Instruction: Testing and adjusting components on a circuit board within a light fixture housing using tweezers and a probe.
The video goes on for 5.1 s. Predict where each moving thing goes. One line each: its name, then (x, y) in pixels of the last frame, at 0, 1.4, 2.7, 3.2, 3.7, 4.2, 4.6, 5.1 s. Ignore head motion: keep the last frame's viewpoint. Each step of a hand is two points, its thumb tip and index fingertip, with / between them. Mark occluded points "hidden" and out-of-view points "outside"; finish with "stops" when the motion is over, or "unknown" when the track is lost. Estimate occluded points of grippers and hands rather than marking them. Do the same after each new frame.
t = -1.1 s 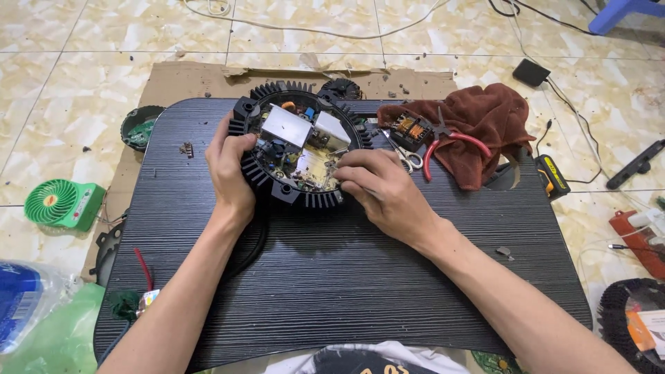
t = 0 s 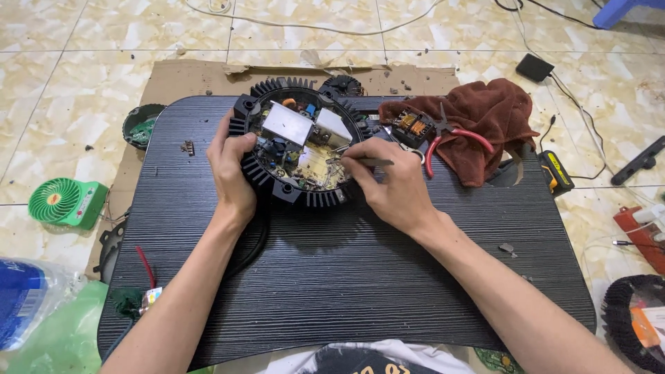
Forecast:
metal tweezers: (364, 161) (361, 174) (372, 160) (360, 173) (359, 176) (358, 176) (365, 169) (362, 169)
right hand: (344, 159)/(343, 157) (342, 165)/(334, 161) (347, 155)/(349, 158) (333, 166)/(336, 170) (336, 167)/(337, 172) (337, 166)/(338, 172) (341, 161)/(342, 166) (340, 162)/(342, 168)

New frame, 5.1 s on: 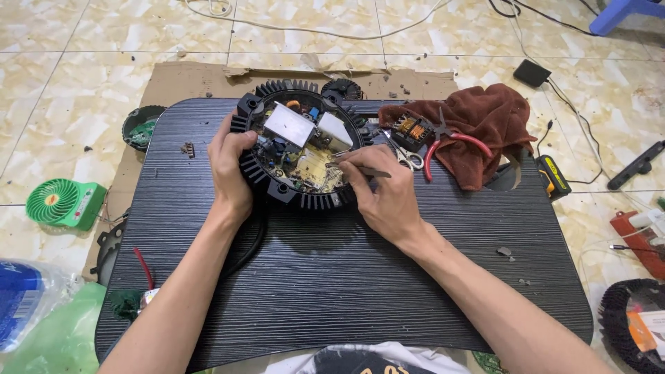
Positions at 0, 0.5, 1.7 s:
left hand: (254, 138)/(260, 112) (254, 138)/(261, 114) (247, 140)/(242, 111)
right hand: (341, 162)/(343, 169) (344, 158)/(345, 167) (339, 178)/(335, 169)

